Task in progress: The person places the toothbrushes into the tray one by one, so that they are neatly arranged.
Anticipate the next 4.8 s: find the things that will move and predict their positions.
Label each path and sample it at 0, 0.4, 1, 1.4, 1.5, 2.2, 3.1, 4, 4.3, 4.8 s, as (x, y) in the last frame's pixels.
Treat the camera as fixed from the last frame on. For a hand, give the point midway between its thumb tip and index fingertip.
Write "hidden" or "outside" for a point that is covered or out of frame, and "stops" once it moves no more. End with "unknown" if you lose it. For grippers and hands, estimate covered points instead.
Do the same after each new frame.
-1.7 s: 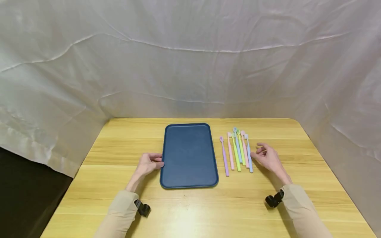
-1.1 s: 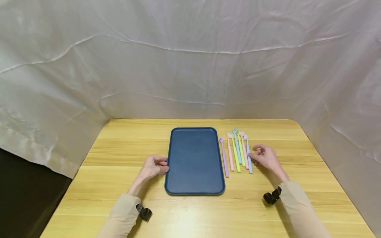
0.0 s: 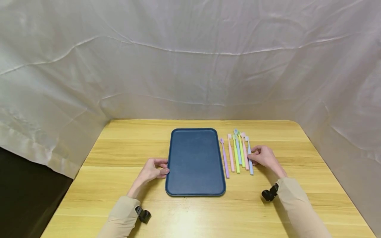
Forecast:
light blue toothbrush: (249, 155) (251, 155) (249, 154) (245, 147) (244, 148) (234, 148) (219, 148) (197, 150) (191, 151) (184, 153)
right hand: (250, 154) (250, 154) (249, 152) (244, 149) (242, 148) (231, 147) (218, 147) (197, 149) (190, 151) (184, 153)

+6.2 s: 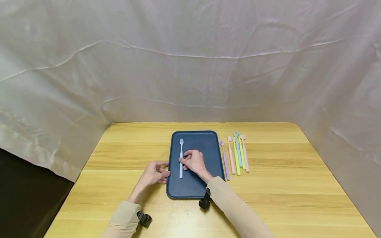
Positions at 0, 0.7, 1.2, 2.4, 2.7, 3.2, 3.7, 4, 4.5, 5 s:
right hand: (182, 158) (179, 159) (178, 158) (179, 158) (183, 157) (199, 156) (228, 155) (242, 153) (249, 154) (248, 155)

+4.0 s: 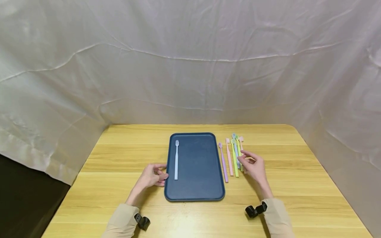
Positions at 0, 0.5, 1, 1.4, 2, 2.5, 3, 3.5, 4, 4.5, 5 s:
pink toothbrush: (243, 155) (243, 155) (243, 156) (245, 158) (246, 160) (246, 160) (246, 160) (248, 160) (248, 157) (243, 154) (235, 153)
right hand: (240, 155) (247, 155) (246, 157) (246, 160) (246, 159) (246, 161) (247, 160) (248, 160) (248, 158) (244, 156) (235, 155)

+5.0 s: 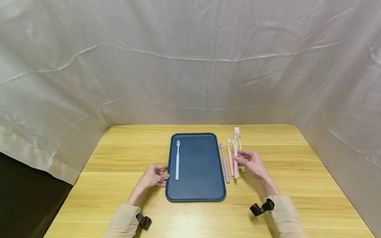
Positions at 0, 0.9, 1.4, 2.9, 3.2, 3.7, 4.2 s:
pink toothbrush: (236, 153) (214, 155) (204, 157) (188, 158) stops
right hand: (236, 155) (214, 158) (204, 158) (188, 160) stops

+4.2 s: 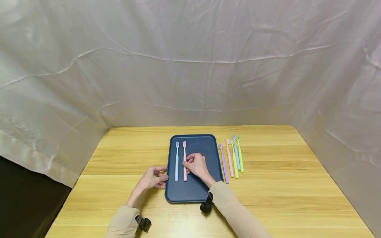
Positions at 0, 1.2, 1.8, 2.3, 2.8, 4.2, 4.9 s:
right hand: (185, 161) (184, 162) (183, 163) (183, 163) (187, 161) (238, 153) (243, 155)

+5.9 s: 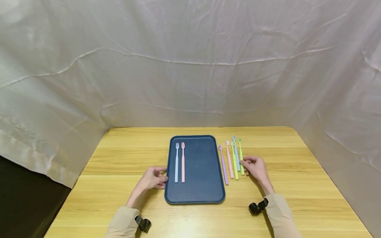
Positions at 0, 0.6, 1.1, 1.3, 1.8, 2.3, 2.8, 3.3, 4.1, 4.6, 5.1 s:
lime green toothbrush: (241, 157) (242, 158) (242, 158) (242, 158) (243, 158) (243, 157) (242, 155) (241, 154) (227, 156) (214, 159) (205, 160)
right hand: (242, 160) (242, 161) (244, 161) (244, 161) (244, 161) (244, 161) (243, 160) (242, 159) (227, 161) (214, 164) (206, 164)

